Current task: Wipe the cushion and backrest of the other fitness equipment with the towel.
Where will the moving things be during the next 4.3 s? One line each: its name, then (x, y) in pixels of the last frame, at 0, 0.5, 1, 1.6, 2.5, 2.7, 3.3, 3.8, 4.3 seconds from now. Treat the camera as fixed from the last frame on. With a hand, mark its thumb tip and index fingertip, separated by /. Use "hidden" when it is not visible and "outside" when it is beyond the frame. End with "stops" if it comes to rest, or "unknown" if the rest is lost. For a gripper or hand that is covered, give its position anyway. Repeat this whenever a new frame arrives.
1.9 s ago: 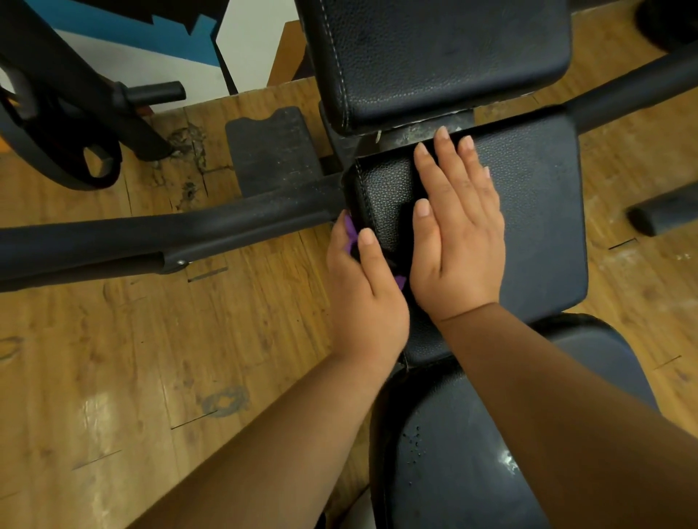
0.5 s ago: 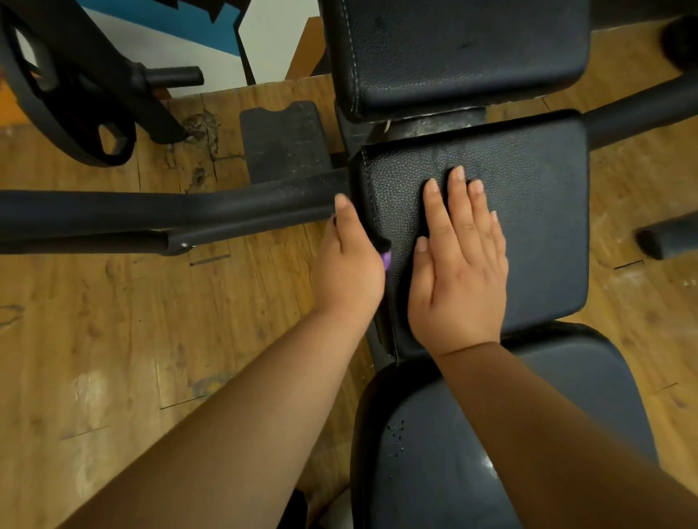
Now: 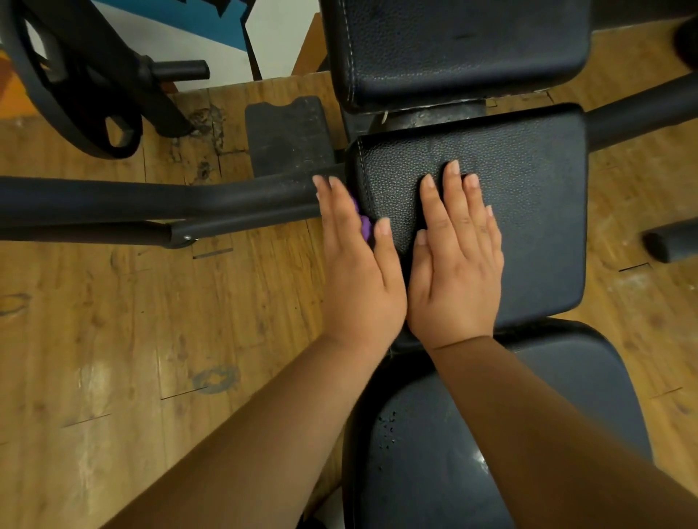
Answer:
purple towel with black trim: (364, 227) (368, 225) (357, 220) (382, 300) (382, 311) (385, 305) (367, 287) (379, 317) (261, 438)
left hand: (379, 217)/(328, 177) (385, 216)/(335, 172) (364, 195)/(346, 171) (356, 253)/(370, 246) (349, 258)/(377, 261) (351, 258)/(374, 249) (379, 284)/(346, 247) (397, 321)/(353, 269) (259, 386)/(280, 357)
right hand: (429, 227)/(435, 176) (431, 229)/(436, 176) (430, 233)/(433, 181) (430, 236)/(433, 184) (412, 275)/(427, 221) (421, 276)/(428, 226) (430, 281)/(428, 232) (428, 289)/(429, 235) (274, 418)/(278, 391)

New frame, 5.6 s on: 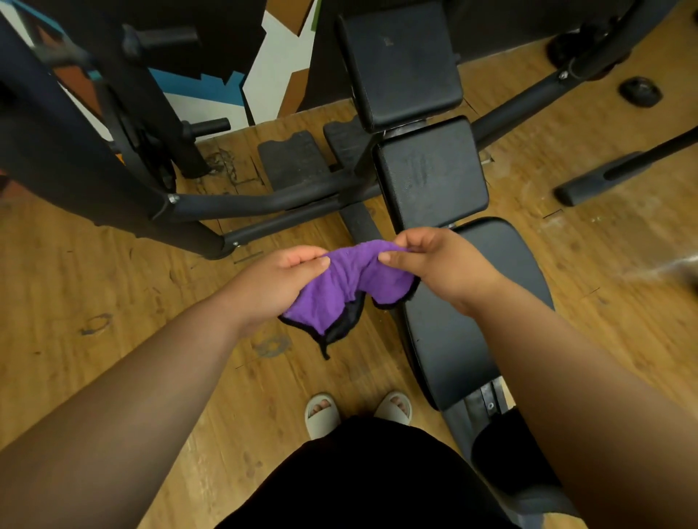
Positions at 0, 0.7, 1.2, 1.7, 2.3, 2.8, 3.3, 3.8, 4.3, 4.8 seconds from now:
purple towel with black trim: (347, 288) (346, 292) (361, 296) (383, 305) (466, 347) (567, 382) (536, 352) (533, 346) (532, 343) (559, 346)
left hand: (335, 258)/(348, 258) (327, 253)/(338, 251) (356, 270)/(349, 255) (369, 275)/(354, 243) (450, 346)/(445, 308) (556, 367)/(555, 361) (510, 342)/(496, 309) (501, 332)/(498, 298) (491, 343)/(494, 311) (522, 351)/(518, 314)
right hand: (377, 256)/(383, 264) (359, 249)/(357, 285) (362, 258)/(371, 267) (393, 258)/(395, 262) (472, 348)/(466, 313) (565, 386)/(559, 324) (541, 360)/(543, 334) (530, 359)/(511, 317) (548, 391)/(526, 342) (561, 359)/(536, 322)

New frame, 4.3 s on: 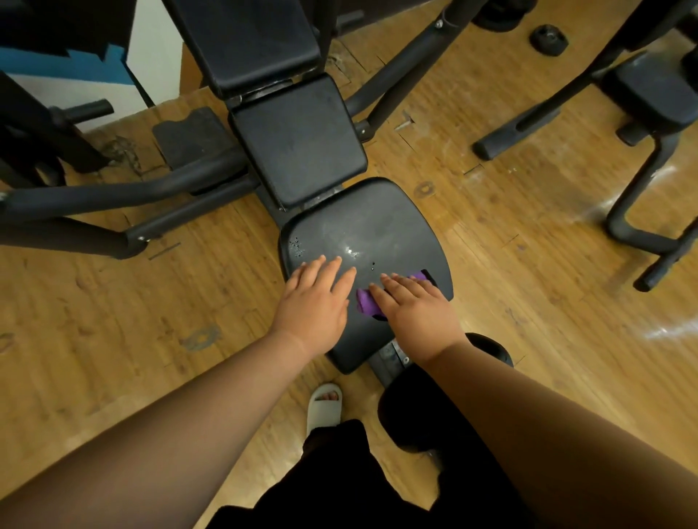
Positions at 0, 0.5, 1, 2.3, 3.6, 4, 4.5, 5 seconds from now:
purple towel with black trim: (385, 297) (410, 295) (473, 295) (376, 229) (373, 215) (365, 210) stops
left hand: (341, 303)/(346, 271) (372, 306)/(370, 271) (445, 324)/(423, 291) (359, 250)/(347, 224) (347, 236)/(334, 210) (348, 236)/(336, 211) (350, 237)/(342, 215) (351, 239)/(344, 221)
right hand: (400, 340)/(379, 297) (412, 308)/(387, 276) (486, 302)/(448, 283) (380, 233)/(357, 221) (377, 223)/(360, 210) (372, 216)/(355, 205) (367, 216)/(353, 202) (364, 225)/(354, 206)

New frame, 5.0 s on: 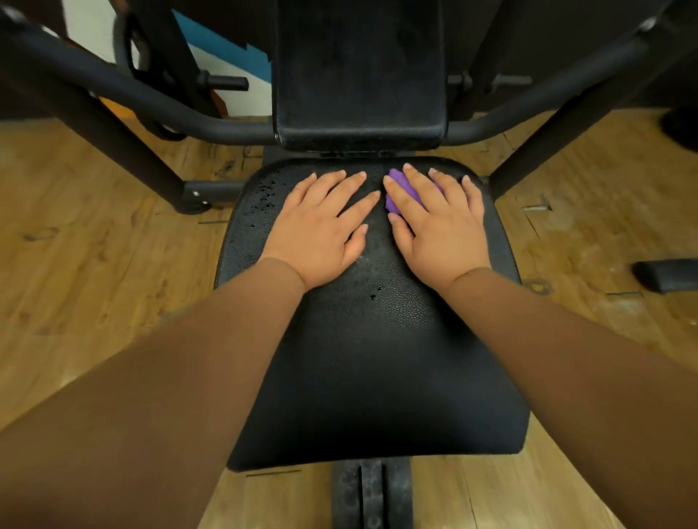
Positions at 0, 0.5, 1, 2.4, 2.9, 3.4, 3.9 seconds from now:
purple towel with black trim: (406, 192) (409, 205) (432, 192) (457, 219) (461, 206) (465, 203) (470, 222)
left hand: (360, 224)/(366, 197) (400, 242)/(382, 190) (416, 229)/(399, 173) (436, 250)/(419, 189) (437, 252)/(430, 197) (438, 253)/(432, 201) (440, 259)/(432, 210)
right hand: (395, 214)/(393, 180) (403, 220)/(395, 185) (432, 203)/(424, 163) (454, 232)/(446, 198) (455, 218)/(446, 188) (457, 212)/(450, 188) (460, 231)/(453, 209)

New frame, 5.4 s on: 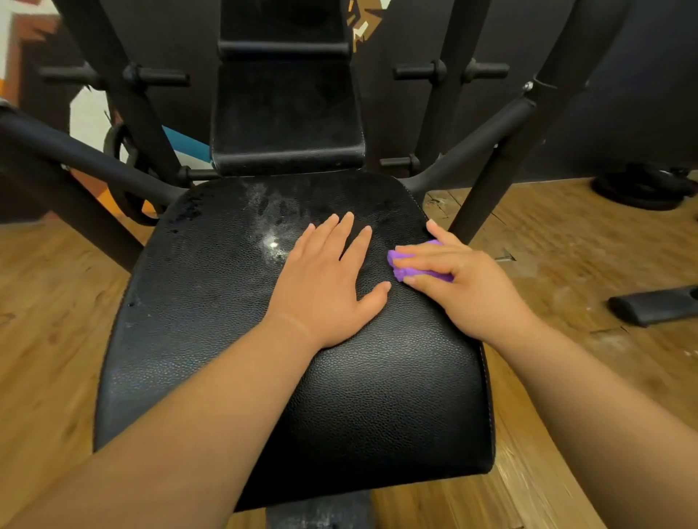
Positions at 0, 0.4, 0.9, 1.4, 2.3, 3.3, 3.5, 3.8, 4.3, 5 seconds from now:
purple towel with black trim: (417, 262) (414, 256) (417, 269) (420, 280) (427, 296) (428, 294) (436, 347) (430, 318) (431, 346) (425, 405)
left hand: (389, 282)/(367, 221) (379, 286)/(357, 249) (379, 289)/(358, 257) (390, 323)/(359, 252) (403, 341)/(365, 263) (398, 357)/(364, 285) (380, 387)/(353, 309) (381, 389)/(351, 310) (381, 397)/(354, 312) (380, 407)/(359, 317)
right hand: (400, 275)/(388, 254) (397, 271)/(384, 250) (402, 286)/(388, 263) (398, 293)/(392, 272) (411, 307)/(406, 273) (411, 306)/(405, 274) (416, 358)/(409, 325) (413, 327)/(411, 292) (412, 360)/(405, 327) (403, 419)/(392, 389)

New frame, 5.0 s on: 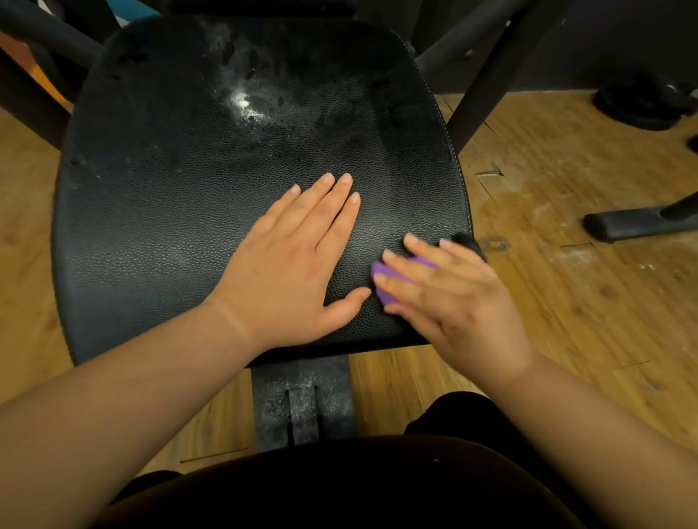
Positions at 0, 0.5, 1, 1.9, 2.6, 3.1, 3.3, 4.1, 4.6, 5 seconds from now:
purple towel with black trim: (409, 277) (402, 256) (392, 245) (377, 240) (367, 274) (366, 234) (367, 233) (361, 197) (353, 192) (349, 167)
left hand: (363, 280)/(345, 190) (347, 276)/(338, 192) (330, 253)/(336, 193) (320, 242)/(330, 188) (316, 237)/(323, 184) (316, 236)/(322, 183) (316, 236)/(322, 182) (317, 235)/(318, 177) (314, 203)/(301, 147) (314, 203)/(302, 148)
right hand: (387, 290)/(377, 264) (379, 273)/(368, 247) (368, 263)/(358, 235) (354, 260)/(344, 234) (346, 288)/(337, 265) (346, 252)/(339, 226) (347, 255)/(341, 230) (344, 207)/(340, 181) (338, 206)/(333, 182) (334, 177)/(328, 153)

